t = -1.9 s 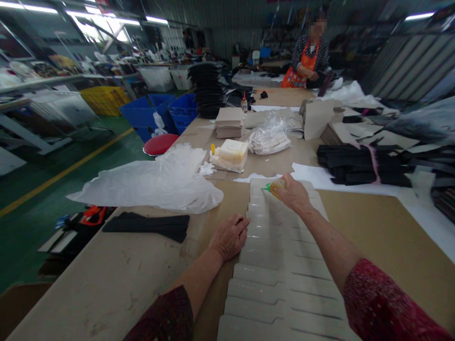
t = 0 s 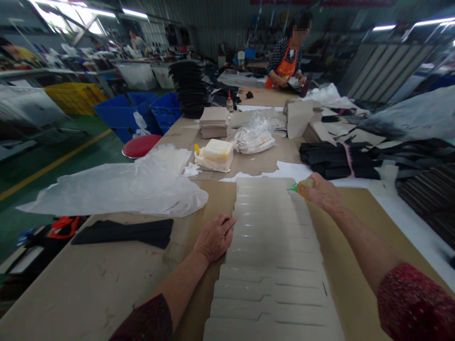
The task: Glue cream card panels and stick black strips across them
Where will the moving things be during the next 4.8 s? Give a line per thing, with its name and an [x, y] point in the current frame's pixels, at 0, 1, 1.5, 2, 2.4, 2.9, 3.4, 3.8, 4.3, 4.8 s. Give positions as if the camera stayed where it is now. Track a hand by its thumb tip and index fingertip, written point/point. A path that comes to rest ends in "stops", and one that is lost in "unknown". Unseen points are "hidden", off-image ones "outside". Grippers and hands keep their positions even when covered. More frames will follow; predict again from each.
glue bottle with green nozzle: [305, 188] [310, 189] [297, 186] [278, 186] [266, 187] [256, 180] [259, 180] [266, 178] [273, 179] [267, 178]
right hand: [302, 187]/[307, 185] [305, 187]/[311, 186] [294, 185]/[299, 183] [276, 184]/[279, 182] [266, 185]/[269, 182] [254, 179]/[258, 175] [254, 177]/[260, 174] [260, 176]/[266, 173] [270, 176]/[275, 173] [264, 177]/[269, 173]

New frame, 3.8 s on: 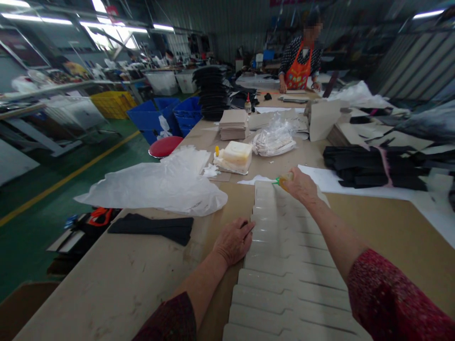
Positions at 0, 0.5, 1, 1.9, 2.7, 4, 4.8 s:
glue bottle with green nozzle: [287, 182] [295, 183] [289, 182] [310, 181] [334, 184] [312, 180] [278, 183]
right hand: [281, 179]/[288, 177] [291, 180]/[297, 177] [286, 181]/[291, 177] [307, 181]/[312, 179] [329, 182]/[336, 181] [310, 180]/[314, 177] [276, 181]/[280, 177]

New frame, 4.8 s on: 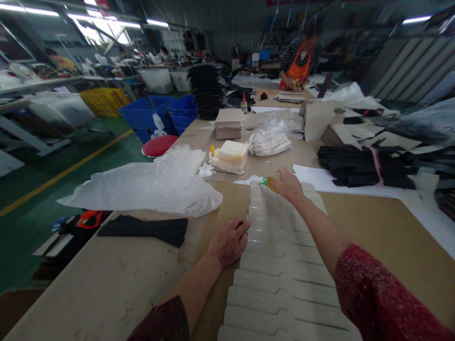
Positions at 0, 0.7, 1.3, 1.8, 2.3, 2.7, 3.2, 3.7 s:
glue bottle with green nozzle: [274, 183] [335, 199] [429, 277] outside outside stops
left hand: [246, 234]/[252, 224] [245, 233]/[250, 222] [245, 228]/[245, 219] [244, 227]/[243, 218] [244, 227]/[244, 218] [243, 227]/[242, 221] [226, 256]/[225, 246] outside
right hand: [272, 180]/[276, 177] [339, 197]/[336, 196] [430, 285]/[432, 277] outside unknown

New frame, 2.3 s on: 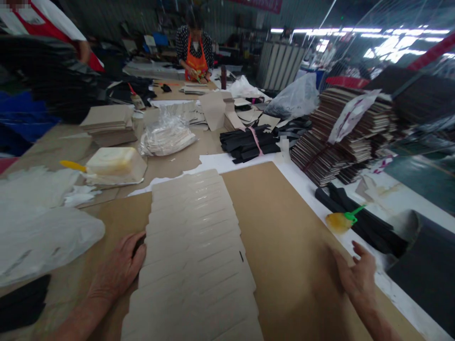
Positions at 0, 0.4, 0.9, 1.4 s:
left hand: [145, 246]/[146, 236] [141, 247]/[142, 240] [114, 294]/[119, 282] outside

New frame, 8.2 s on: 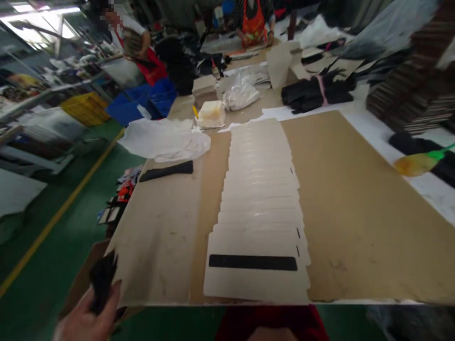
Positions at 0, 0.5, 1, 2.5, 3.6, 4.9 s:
bunch of black strips: hidden [187, 274] [190, 291] [187, 322] outside outside

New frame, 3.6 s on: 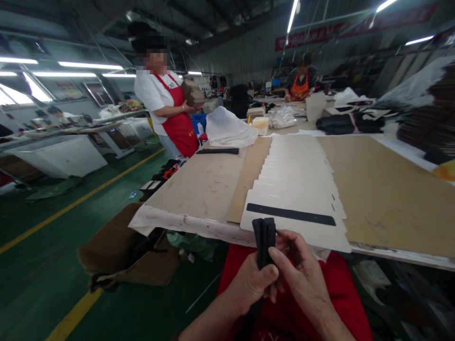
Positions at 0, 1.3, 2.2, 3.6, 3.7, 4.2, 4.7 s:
bunch of black strips: [264, 251] [263, 249] [254, 254] [242, 242] [236, 240] [213, 240] [224, 247]
single black strip: hidden hidden [277, 266] [284, 261] [298, 259] [304, 250] [304, 230]
left hand: [278, 267]/[287, 279] [272, 249]/[281, 280] [256, 243]/[269, 255] [259, 234]/[261, 242] [246, 230]/[250, 230] [231, 243]/[230, 237] [244, 247]/[242, 249]
right hand: [273, 249]/[276, 236] [274, 244]/[276, 246] [290, 238]/[291, 248] [279, 229]/[280, 240] [285, 222]/[289, 232] [289, 212]/[293, 218] [299, 201]/[303, 207]

